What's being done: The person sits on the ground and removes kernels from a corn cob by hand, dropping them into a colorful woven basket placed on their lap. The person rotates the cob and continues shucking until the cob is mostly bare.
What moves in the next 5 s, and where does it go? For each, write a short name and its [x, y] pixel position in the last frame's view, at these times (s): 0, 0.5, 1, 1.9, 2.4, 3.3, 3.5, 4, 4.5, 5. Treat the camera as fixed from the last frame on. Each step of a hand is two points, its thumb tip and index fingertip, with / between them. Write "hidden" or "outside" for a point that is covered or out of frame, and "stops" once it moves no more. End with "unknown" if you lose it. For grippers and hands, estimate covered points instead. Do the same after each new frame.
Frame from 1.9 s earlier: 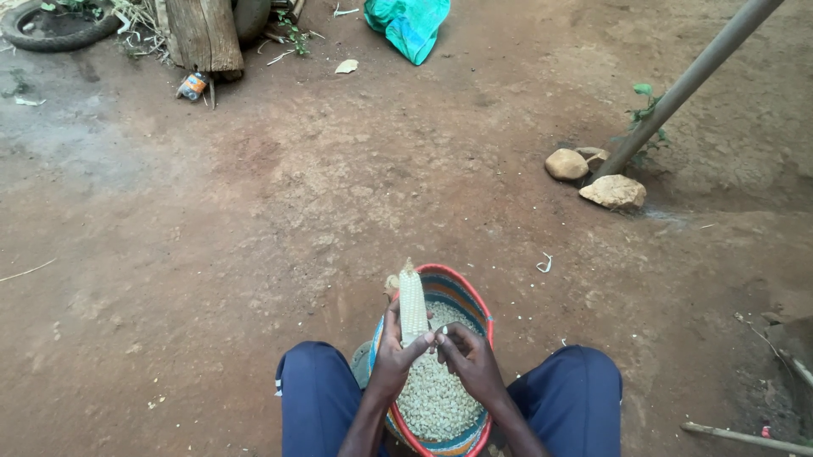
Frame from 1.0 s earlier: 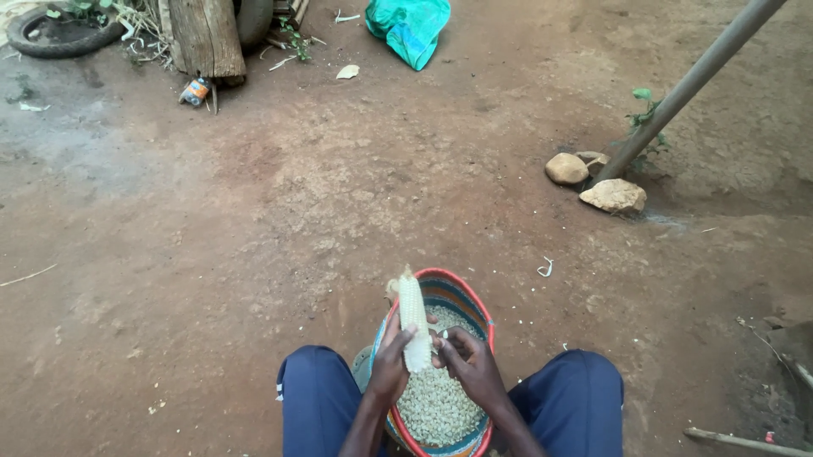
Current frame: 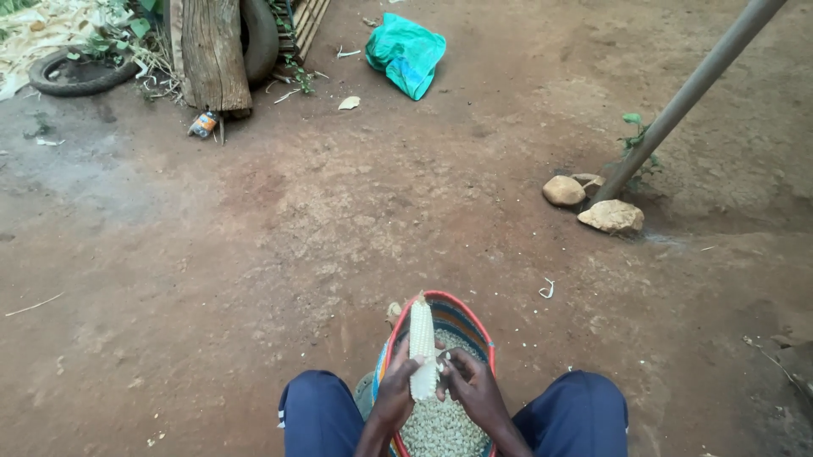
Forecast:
white corn cob: [422, 348] [423, 344] [418, 345] [412, 343] [410, 344] [415, 343] [417, 344] [411, 344] [412, 345] [405, 346]
left hand: [421, 360]/[429, 329] [435, 360]/[427, 330] [433, 365]/[422, 328] [429, 357]/[412, 321] [433, 359]/[418, 328] [428, 365]/[414, 326] [419, 366]/[411, 320] [426, 357]/[413, 328] stops

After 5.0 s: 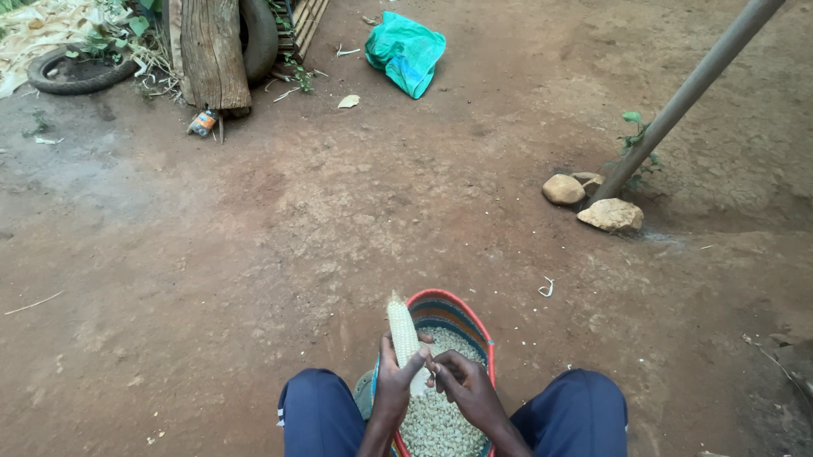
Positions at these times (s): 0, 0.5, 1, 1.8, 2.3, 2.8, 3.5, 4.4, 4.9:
left hand: [425, 353]/[408, 327] [425, 356]/[399, 323] [411, 341]/[398, 317] [423, 352]/[405, 331] [422, 348]/[429, 336] [426, 353]/[411, 326] [425, 361]/[411, 327] [430, 353]/[417, 325] [424, 370]/[415, 319]
right hand: [435, 369]/[430, 373] [436, 370]/[431, 372] [437, 370]/[432, 373] [436, 370]/[432, 368] [422, 392]/[428, 357] [432, 394]/[437, 388] [430, 386]/[434, 386] stops

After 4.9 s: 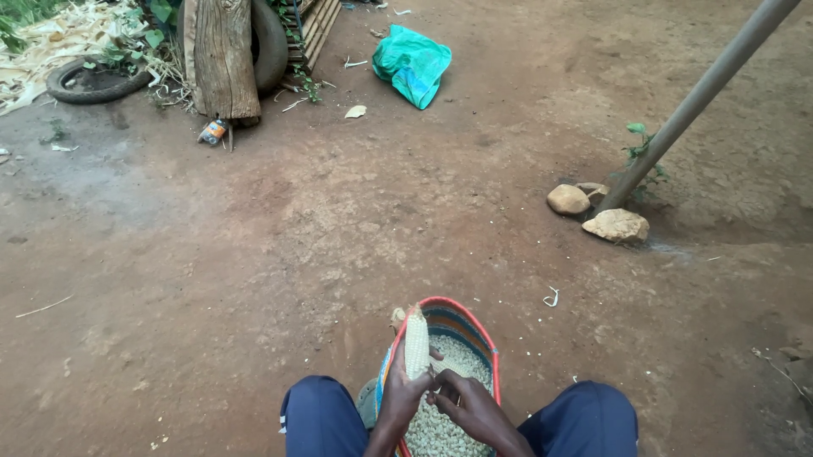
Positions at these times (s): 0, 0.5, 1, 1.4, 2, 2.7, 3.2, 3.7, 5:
white corn cob: [417, 352] [413, 355] [415, 353] [422, 349] [412, 352] [413, 353] [440, 361] [440, 373] [440, 379]
left hand: [429, 380]/[420, 329] [439, 367]/[422, 339] [424, 378]/[410, 330] [428, 365]/[425, 337] [432, 359]/[423, 341] [423, 363]/[411, 333] [436, 368]/[436, 345] [421, 352]/[449, 347] [432, 362]/[451, 360]
right hand: [436, 400]/[435, 398] [430, 398]/[434, 394] [433, 397]/[435, 396] [441, 400]/[438, 396] [431, 395]/[435, 398] [434, 399]/[435, 396] [451, 374]/[453, 354] [448, 370]/[431, 362] [420, 401]/[424, 366]

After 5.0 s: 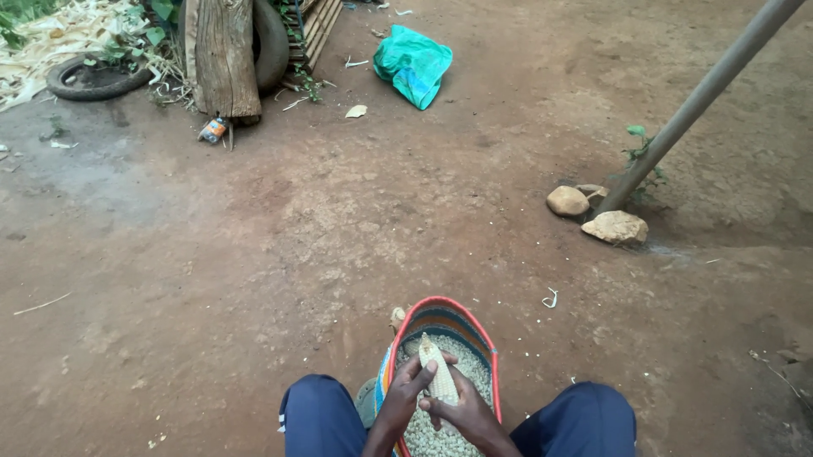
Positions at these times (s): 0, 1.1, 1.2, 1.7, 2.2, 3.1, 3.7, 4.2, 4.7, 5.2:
white corn cob: [440, 380] [432, 380] [435, 382] [438, 382] [434, 380] [439, 381] [435, 382] [433, 384] [439, 371] [430, 359]
left hand: [432, 362]/[451, 360] [421, 355]/[443, 359] [426, 358]/[445, 359] [429, 361]/[446, 359] [424, 356]/[445, 359] [433, 364]/[450, 354] [426, 359]/[445, 357] [423, 357]/[437, 353] [433, 370]/[437, 345] [430, 372]/[426, 332]
right hand: [420, 401]/[424, 366] [429, 400]/[420, 366] [431, 389]/[421, 363] [426, 394]/[426, 360] [432, 384]/[424, 362] [424, 402]/[423, 365] [430, 402]/[425, 359] [434, 390]/[429, 363] [448, 383]/[437, 353] [430, 386]/[423, 368]

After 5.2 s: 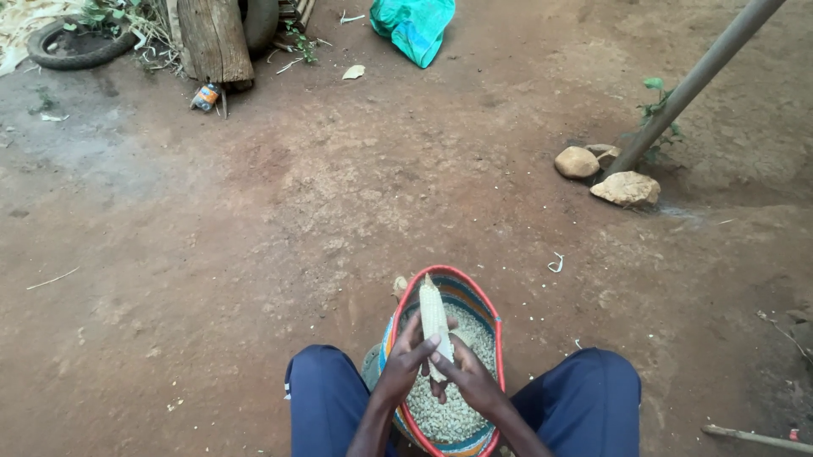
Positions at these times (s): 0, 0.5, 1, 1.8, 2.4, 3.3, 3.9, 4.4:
left hand: [435, 341]/[431, 302] [434, 341]/[440, 313] [441, 338]/[432, 308] [442, 346]/[436, 312] [433, 353]/[436, 312] [445, 345]/[438, 314] stops
right hand: [436, 355]/[429, 337] [434, 359]/[430, 340] [429, 365]/[435, 343] [436, 367]/[429, 339] [432, 364]/[428, 357] [432, 364]/[428, 351] [440, 361]/[436, 353] [436, 362]/[435, 360]

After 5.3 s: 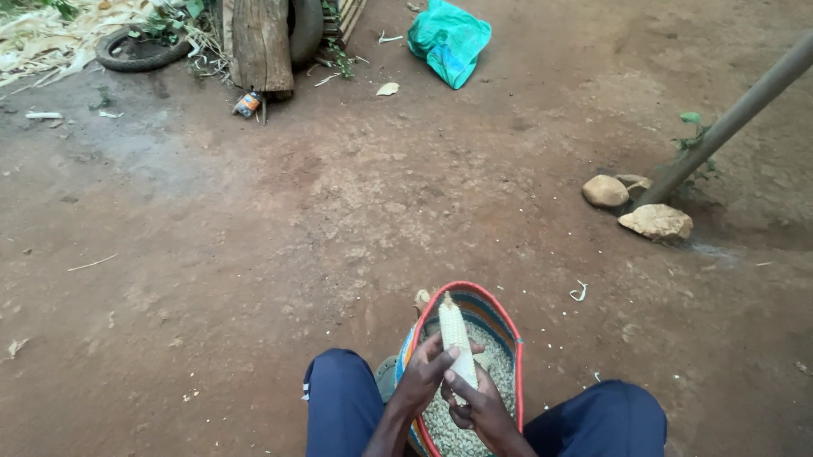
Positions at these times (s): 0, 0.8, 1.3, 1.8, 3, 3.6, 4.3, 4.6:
left hand: [453, 350]/[464, 338] [462, 360]/[465, 334] [460, 358]/[461, 339] [459, 365]/[462, 344] [458, 364]/[463, 342] [458, 363]/[462, 340] [462, 366]/[464, 335] [452, 365]/[462, 344]
right hand: [453, 375]/[450, 373] [454, 374]/[455, 358] [452, 379]/[453, 356] [456, 386]/[456, 379] [452, 385]/[451, 365] [457, 387]/[462, 384] [449, 376]/[450, 365] [449, 386]/[450, 376]

